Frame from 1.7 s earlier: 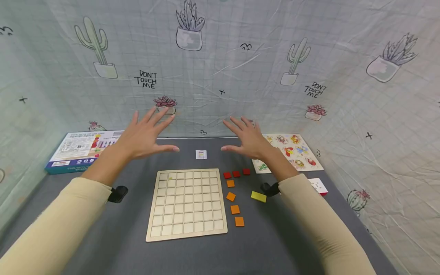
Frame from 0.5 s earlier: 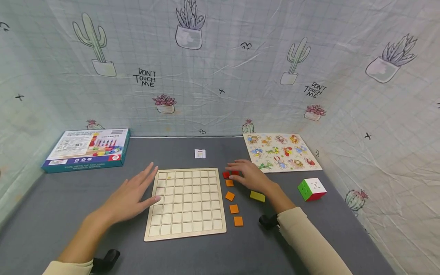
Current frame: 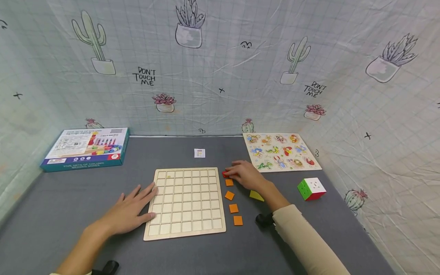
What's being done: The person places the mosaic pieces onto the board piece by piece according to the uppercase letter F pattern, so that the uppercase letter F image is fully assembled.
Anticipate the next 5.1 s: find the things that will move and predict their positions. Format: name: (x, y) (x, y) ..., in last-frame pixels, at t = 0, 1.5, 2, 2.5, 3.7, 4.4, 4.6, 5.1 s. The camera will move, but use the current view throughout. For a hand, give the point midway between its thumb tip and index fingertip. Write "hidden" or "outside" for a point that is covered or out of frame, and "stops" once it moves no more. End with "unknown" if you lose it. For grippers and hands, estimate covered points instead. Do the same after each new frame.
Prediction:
red square tile: (225, 174) (225, 164) (211, 170) (184, 179) (181, 182) stops
right hand: (226, 176) (223, 166) (209, 171) (182, 180) (178, 183) (179, 183) (181, 182) (209, 171)

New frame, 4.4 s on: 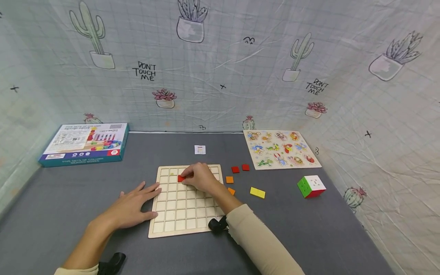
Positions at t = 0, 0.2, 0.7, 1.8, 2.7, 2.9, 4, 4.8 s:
red square tile: (235, 170) (235, 170) hidden (235, 170) (234, 170) (234, 169) (195, 175) (190, 177)
right hand: (179, 180) (182, 179) (210, 168) (234, 171) (233, 171) (232, 169) (192, 176) (187, 179)

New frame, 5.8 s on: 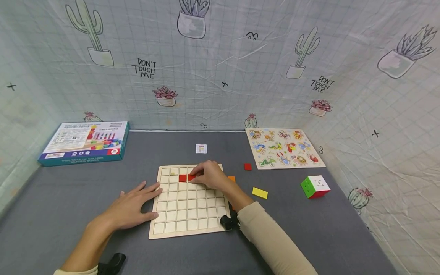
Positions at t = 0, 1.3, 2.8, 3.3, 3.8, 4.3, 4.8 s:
red square tile: (247, 167) (247, 165) (224, 170) (207, 173) (199, 177) stops
right hand: (188, 180) (241, 167) (223, 170) (204, 174) (196, 178) stops

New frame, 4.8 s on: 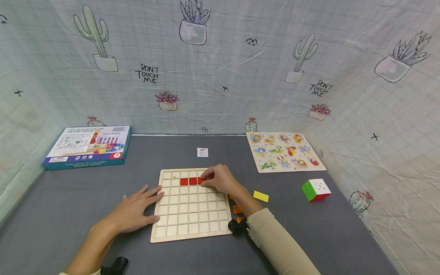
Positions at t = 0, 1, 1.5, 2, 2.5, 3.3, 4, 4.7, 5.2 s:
orange square tile: (232, 183) (232, 183) (232, 183) (232, 183) (232, 183) (231, 176) (216, 180) (189, 189) (184, 190)
right hand: (198, 183) (200, 182) (220, 172) (228, 183) (229, 185) (228, 177) (213, 180) (186, 190) (180, 192)

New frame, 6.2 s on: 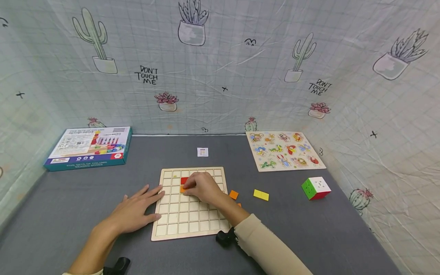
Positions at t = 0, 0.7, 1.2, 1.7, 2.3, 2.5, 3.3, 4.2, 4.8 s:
orange square tile: (234, 195) (234, 195) (234, 195) (233, 196) (235, 193) (236, 188) (218, 189) (184, 197) (183, 197)
right hand: (181, 191) (193, 189) (224, 186) (233, 197) (234, 195) (235, 191) (215, 192) (180, 198) (180, 200)

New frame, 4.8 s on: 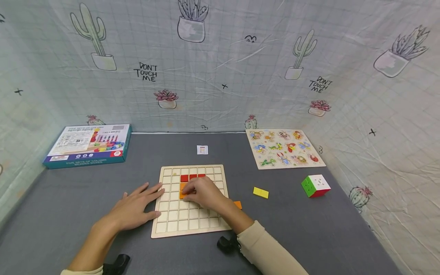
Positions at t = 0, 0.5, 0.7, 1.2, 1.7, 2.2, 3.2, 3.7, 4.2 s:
orange square tile: (238, 205) (238, 205) (238, 205) (238, 205) (238, 205) (237, 206) (238, 198) (215, 199) (190, 203)
right hand: (180, 198) (181, 198) (181, 198) (192, 192) (227, 197) (234, 208) (237, 200) (213, 201) (186, 205)

